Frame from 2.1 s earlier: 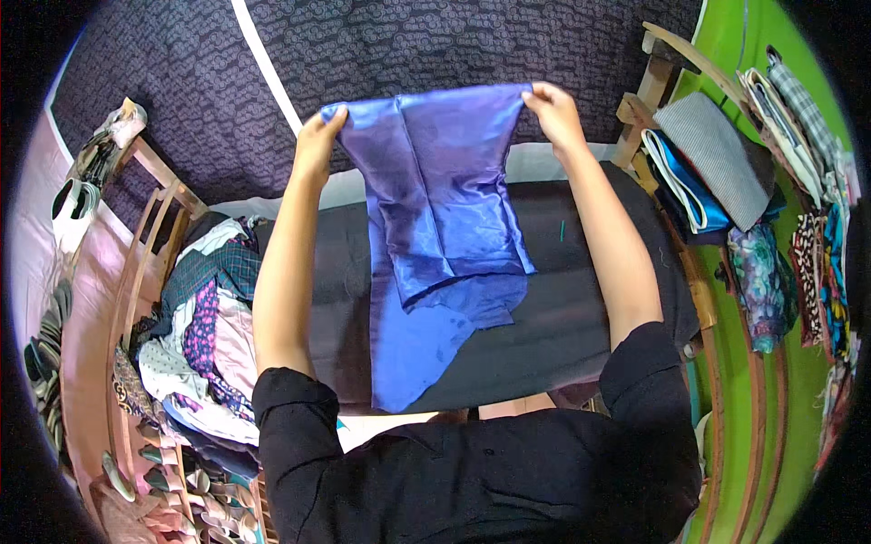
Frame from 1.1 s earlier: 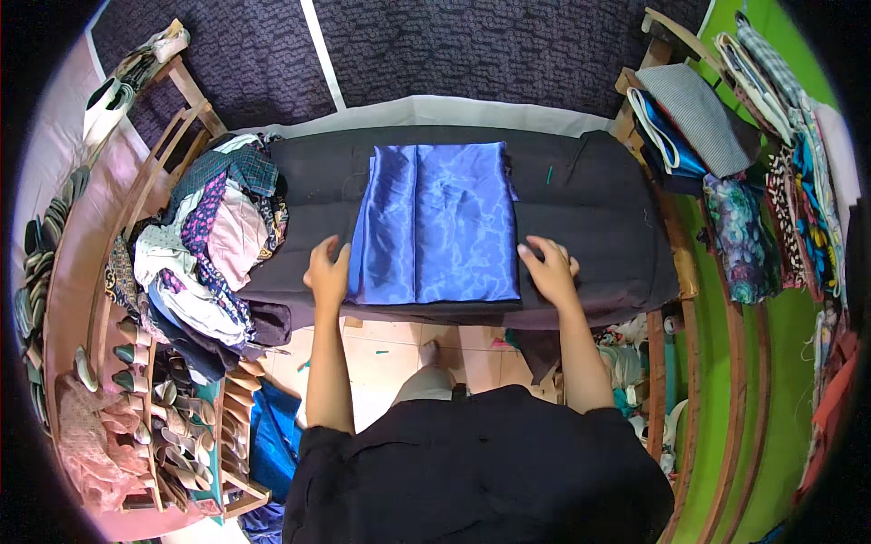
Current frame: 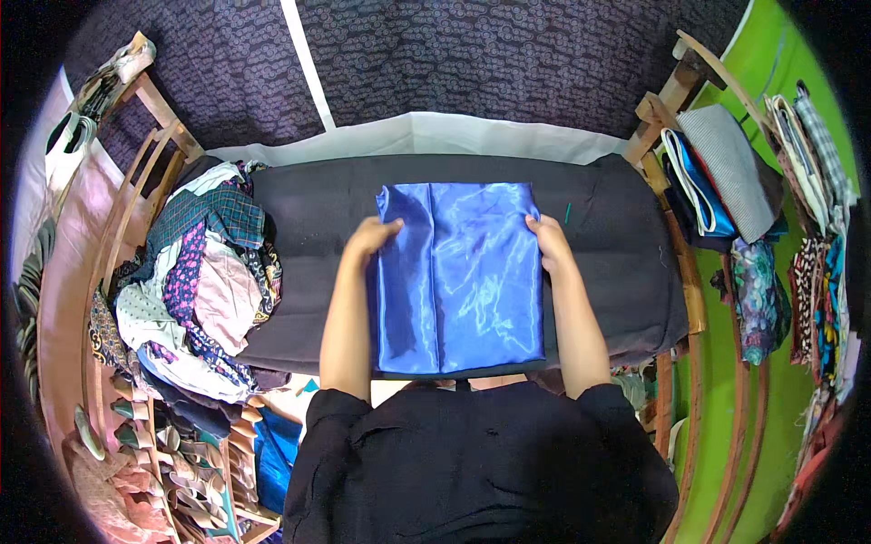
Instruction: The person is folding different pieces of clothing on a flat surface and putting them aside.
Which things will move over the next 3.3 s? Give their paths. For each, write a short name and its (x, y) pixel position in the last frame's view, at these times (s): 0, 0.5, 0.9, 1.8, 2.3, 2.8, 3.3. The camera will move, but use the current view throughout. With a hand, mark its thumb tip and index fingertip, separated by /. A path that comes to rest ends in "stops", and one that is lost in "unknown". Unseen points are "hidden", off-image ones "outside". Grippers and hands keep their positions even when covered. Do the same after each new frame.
blue satin cloth: (456, 276) (481, 172) (466, 310) (471, 306) (478, 306) (539, 278) (544, 320)
left hand: (406, 220)/(400, 227) (369, 172)/(386, 176) (393, 318)/(396, 322) (443, 275)/(438, 240) (429, 266)/(421, 253) (479, 323)/(482, 319) (505, 294)/(500, 270)
right hand: (531, 214)/(522, 217) (583, 195)/(570, 192) (547, 323)/(546, 328) (512, 284)/(526, 238) (541, 266)/(537, 254) (606, 295)/(605, 280) (592, 319)/(609, 320)

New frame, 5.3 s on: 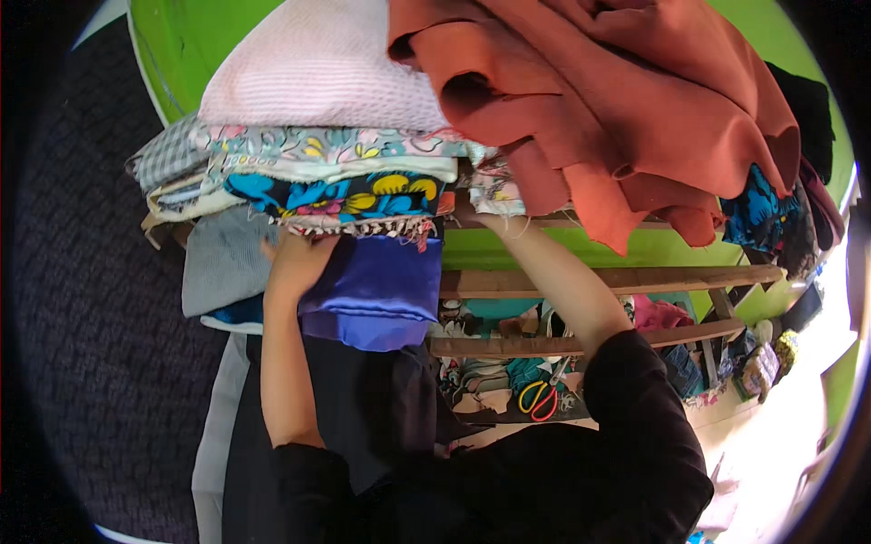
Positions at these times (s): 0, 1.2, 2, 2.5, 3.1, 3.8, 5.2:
blue satin cloth: (370, 288) (352, 301) stops
teal plaid cloth: hidden hidden hidden hidden outside outside (465, 524)
right hand: (440, 213)/(440, 191) outside unknown

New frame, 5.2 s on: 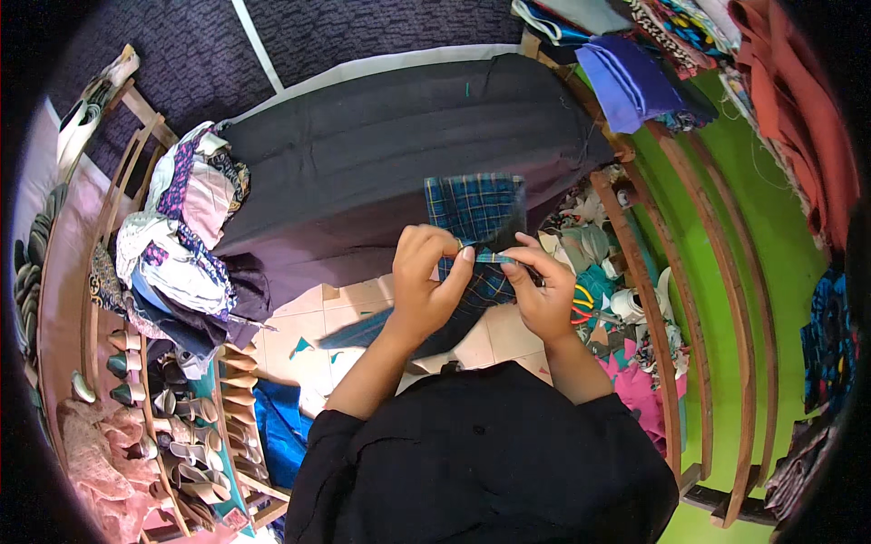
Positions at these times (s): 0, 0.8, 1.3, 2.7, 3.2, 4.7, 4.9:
teal plaid cloth: (472, 231) (502, 275) (496, 276) (400, 277) (401, 284) (363, 237) (339, 265)
left hand: (466, 251)/(457, 253) (417, 271)/(425, 252) (318, 283)/(324, 265) (315, 229)/(324, 216) (373, 236)/(374, 219) (279, 162)/(280, 158) (223, 186)/(226, 182)
right hand: (503, 263)/(502, 257) (599, 209)/(589, 209) (717, 218)/(710, 212) (432, 203)/(429, 196) (383, 231)/(381, 221) (433, 278)/(432, 272) (473, 250)/(474, 247)

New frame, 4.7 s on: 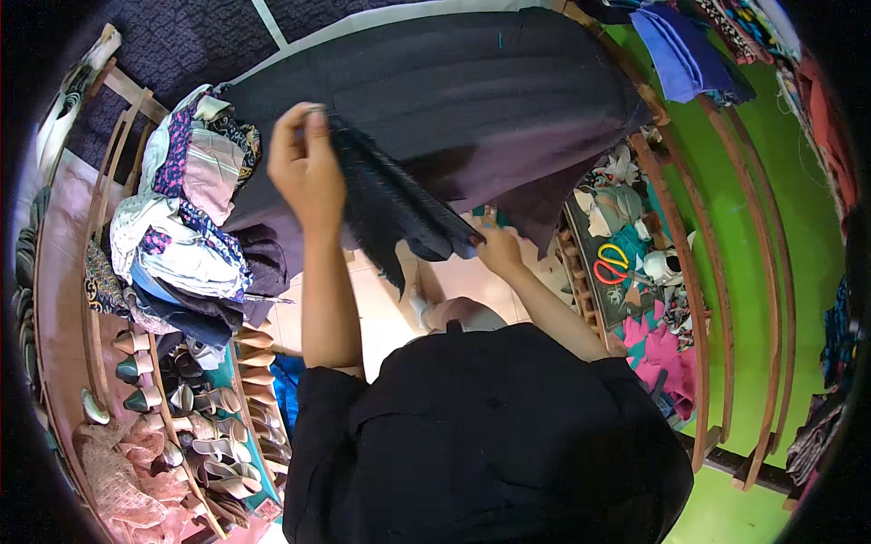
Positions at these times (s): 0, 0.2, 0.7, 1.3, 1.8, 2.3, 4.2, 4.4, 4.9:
teal plaid cloth: (391, 197) (364, 230) (372, 227) (404, 219) (441, 193) (443, 177) (476, 273) (489, 302) (459, 243)
left hand: (317, 111)/(317, 107) (237, 150)/(239, 146) (346, 156)/(343, 151) (240, 197)/(251, 193) (284, 205)/(287, 204) (251, 170)/(258, 163) (218, 294)/(203, 264) (365, 112)/(374, 103) (458, 105)/(463, 106)
right hand: (477, 240)/(474, 234) (520, 209)/(519, 206) (401, 233)/(398, 208) (550, 164)/(543, 147) (588, 145)/(588, 139) (619, 118)/(604, 123) (687, 264)/(683, 251) (559, 136)/(544, 130) (466, 129)/(476, 126)

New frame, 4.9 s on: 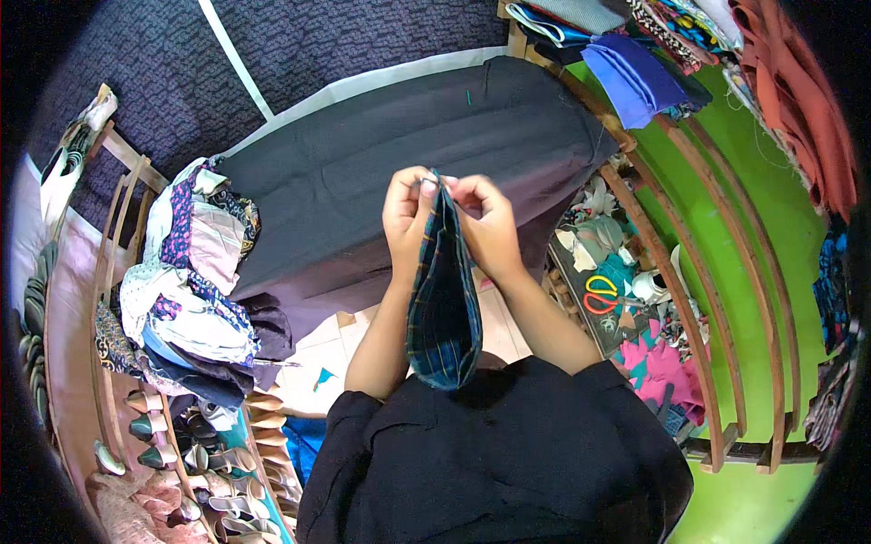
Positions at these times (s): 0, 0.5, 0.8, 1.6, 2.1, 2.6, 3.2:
teal plaid cloth: (444, 299) (446, 237) (466, 220) (431, 92) (418, 84) (410, 87) (425, 141)
left hand: (429, 182)/(434, 181) (381, 148)/(384, 146) (377, 122)/(384, 123) outside outside (338, 22)/(342, 26) (385, 192)/(385, 191)
right hand: (440, 200)/(448, 196) (497, 316)/(507, 269) (555, 169)/(567, 123) outside outside (430, 6)/(428, 6) (475, 176)/(473, 172)

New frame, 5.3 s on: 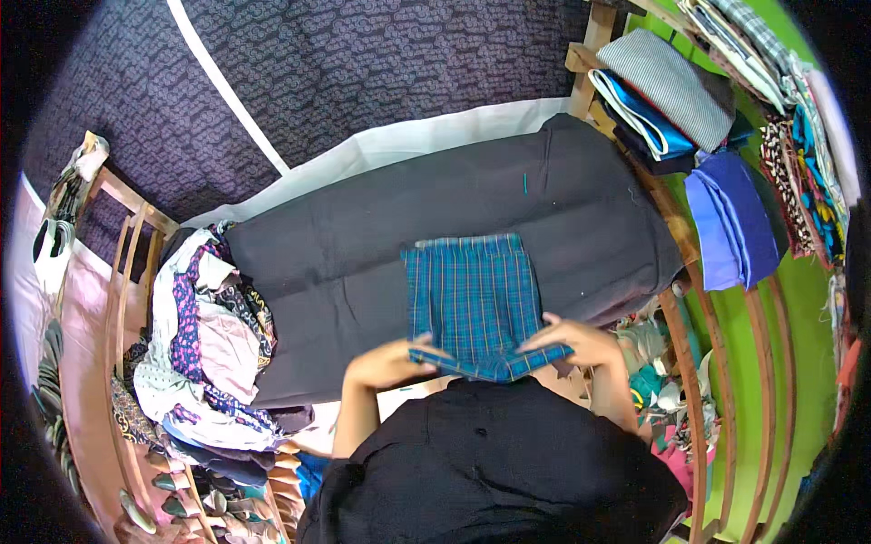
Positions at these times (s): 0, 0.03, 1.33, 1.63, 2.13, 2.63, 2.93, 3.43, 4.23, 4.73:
teal plaid cloth: (474, 306) (476, 315) (520, 322) (635, 326) (758, 215) (765, 226) (765, 226) (765, 226) hidden hidden
black and gold batik cloth: (133, 415) (133, 415) (133, 415) (133, 415) (133, 415) (133, 415) (133, 415) (133, 415) (132, 410) (134, 435)
left hand: (430, 362)/(446, 355) (433, 372)/(448, 366) (477, 304)/(475, 288) (569, 327)/(571, 291) (724, 159)/(714, 139) (579, 282)/(575, 261) (397, 400)/(389, 394) (303, 487)/(297, 488) (154, 423)/(147, 430) (144, 464)/(145, 460)
right hand: (551, 353)/(525, 343) (552, 362)/(527, 352) (570, 336)/(575, 309) (687, 331)/(683, 312) (786, 236)/(796, 241) (710, 295)/(733, 283) (552, 335)/(566, 316) (361, 420)/(353, 414) (192, 407)/(172, 389) (195, 390)/(175, 376)

